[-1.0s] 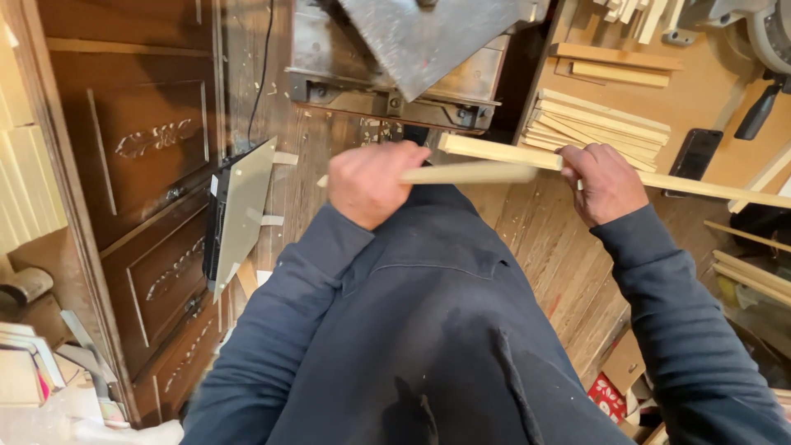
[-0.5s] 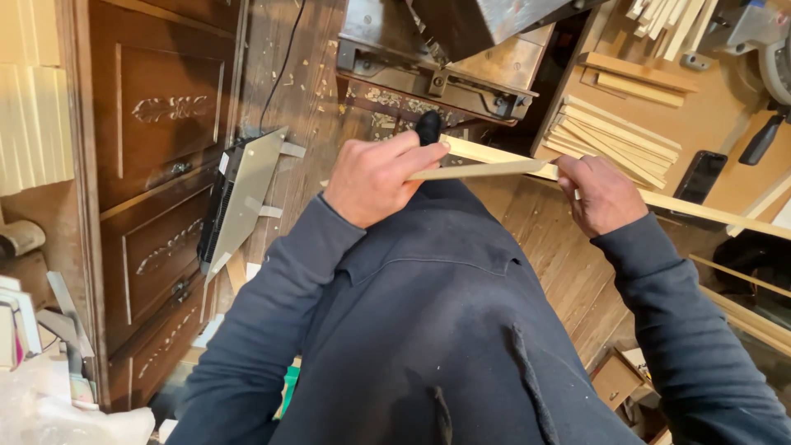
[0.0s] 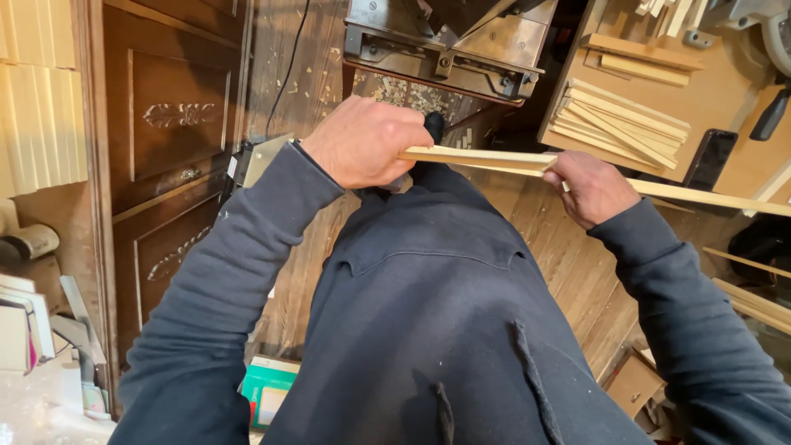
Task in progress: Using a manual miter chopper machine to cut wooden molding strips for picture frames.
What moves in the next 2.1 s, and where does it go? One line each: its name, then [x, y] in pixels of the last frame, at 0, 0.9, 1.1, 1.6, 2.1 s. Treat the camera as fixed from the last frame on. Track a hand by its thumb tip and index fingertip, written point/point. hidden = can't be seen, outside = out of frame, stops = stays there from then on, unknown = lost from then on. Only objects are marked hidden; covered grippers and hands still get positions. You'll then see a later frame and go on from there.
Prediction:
short wooden molding strip: [447, 156] [388, 143] [389, 135] [419, 190] [251, 6]
long wooden molding strip: [630, 187] [610, 206] [609, 205] [606, 187] [569, 104]
left hand: [411, 157]/[416, 149] [399, 191]/[401, 151] [405, 178]/[396, 160] [417, 171]/[420, 155] [267, 30]/[255, 14]
right hand: [552, 177]/[551, 170] [537, 195]/[530, 183] [538, 194]/[530, 182] [525, 175]/[519, 165] [523, 120]/[511, 98]

